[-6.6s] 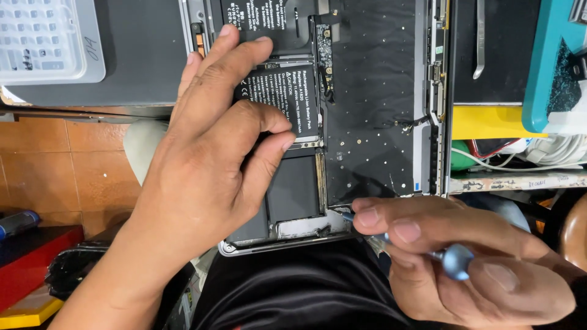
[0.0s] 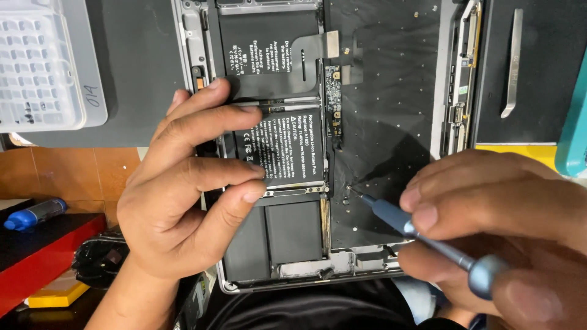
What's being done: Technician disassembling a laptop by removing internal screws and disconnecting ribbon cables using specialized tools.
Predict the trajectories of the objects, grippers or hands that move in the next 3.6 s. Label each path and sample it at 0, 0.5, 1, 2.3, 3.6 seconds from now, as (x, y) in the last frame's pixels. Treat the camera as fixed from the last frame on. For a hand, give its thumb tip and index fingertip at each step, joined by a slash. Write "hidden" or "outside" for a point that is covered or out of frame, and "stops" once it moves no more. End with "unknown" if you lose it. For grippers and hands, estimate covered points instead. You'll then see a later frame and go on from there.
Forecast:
light blue precision screwdriver: hidden hidden (512, 171) (533, 60) outside
left hand: (255, 186)/(258, 179) (261, 186)/(261, 178) (260, 187)/(262, 182) (363, 167)/(331, 189) (232, 82)/(222, 89)

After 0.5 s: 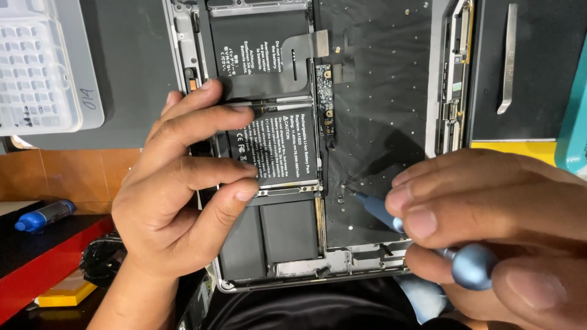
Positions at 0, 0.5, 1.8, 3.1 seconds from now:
light blue precision screwdriver: hidden (505, 168) (531, 55) outside
left hand: (248, 185)/(250, 178) (247, 187)/(251, 182) (347, 166)/(317, 188) (213, 83)/(206, 90)

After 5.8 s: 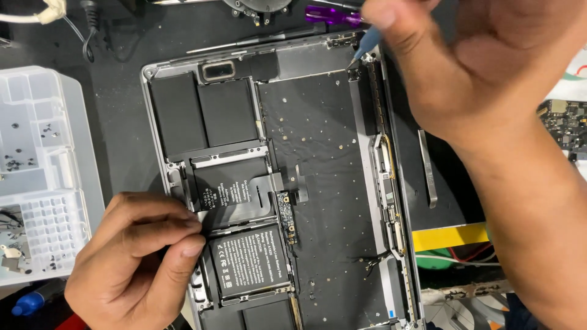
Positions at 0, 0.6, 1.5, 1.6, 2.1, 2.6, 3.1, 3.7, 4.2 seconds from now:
light blue precision screwdriver: hidden hidden (400, 9) (408, 6) (415, 39) (361, 36) (256, 56) (256, 43) (394, 13)
left hand: (199, 235)/(193, 229) (198, 236)/(194, 227) (275, 145)/(278, 135) (285, 133)/(287, 125) (325, 118)/(313, 116) (218, 106)/(212, 114) (196, 147)/(198, 148) (200, 148)/(200, 147) (210, 143)/(204, 146)

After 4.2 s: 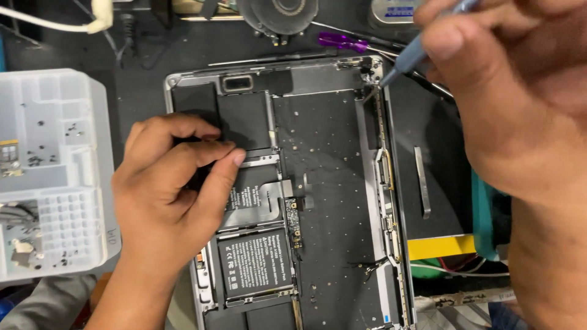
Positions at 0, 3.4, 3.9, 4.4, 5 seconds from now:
light blue precision screwdriver: (415, 51) hidden hidden (449, 86) (443, 165)
left hand: (238, 151)/(232, 153) outside/(23, 136) outside/(23, 112) (162, 288)/(170, 216) (231, 231)/(229, 188)

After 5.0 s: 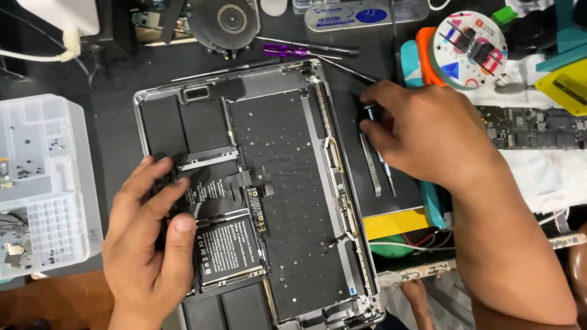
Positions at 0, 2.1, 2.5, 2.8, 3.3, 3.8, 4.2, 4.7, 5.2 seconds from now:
purple screwdriver: (285, 50) (280, 51) (297, 155) (316, 280) (333, 275) (313, 297) (320, 292) (311, 294) (308, 294)
left hand: (182, 217)/(181, 183) (173, 241)/(177, 206) (164, 239)/(167, 205) (177, 233)/(174, 200) (188, 223)/(171, 192) (200, 218)/(169, 179) (198, 217)/(161, 175) (196, 216)/(165, 177) (197, 215)/(172, 178)
right hand: (372, 122)/(367, 94) (291, 54)/(288, 50) unknown

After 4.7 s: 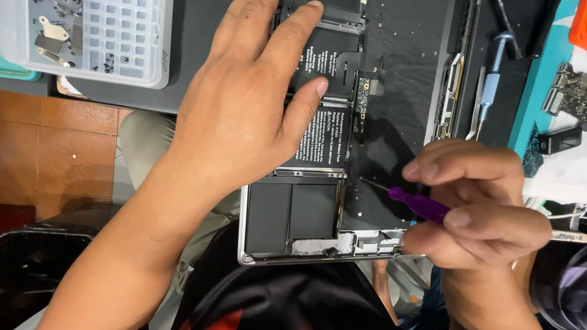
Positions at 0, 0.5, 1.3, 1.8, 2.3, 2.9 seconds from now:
purple screwdriver: (420, 204) (423, 203) (420, 199) (428, 203) (435, 197) (442, 192)
left hand: (318, 78)/(312, 6) (319, 78)/(315, 14) (362, 183)/(360, 180) (366, 175)/(361, 184) (367, 180)/(364, 181) (365, 182)/(365, 174)
right hand: (415, 223)/(465, 219) (426, 230)/(462, 219) (426, 228)/(450, 213) (427, 222)/(461, 217) (412, 221)/(465, 215) (450, 205)/(484, 203)

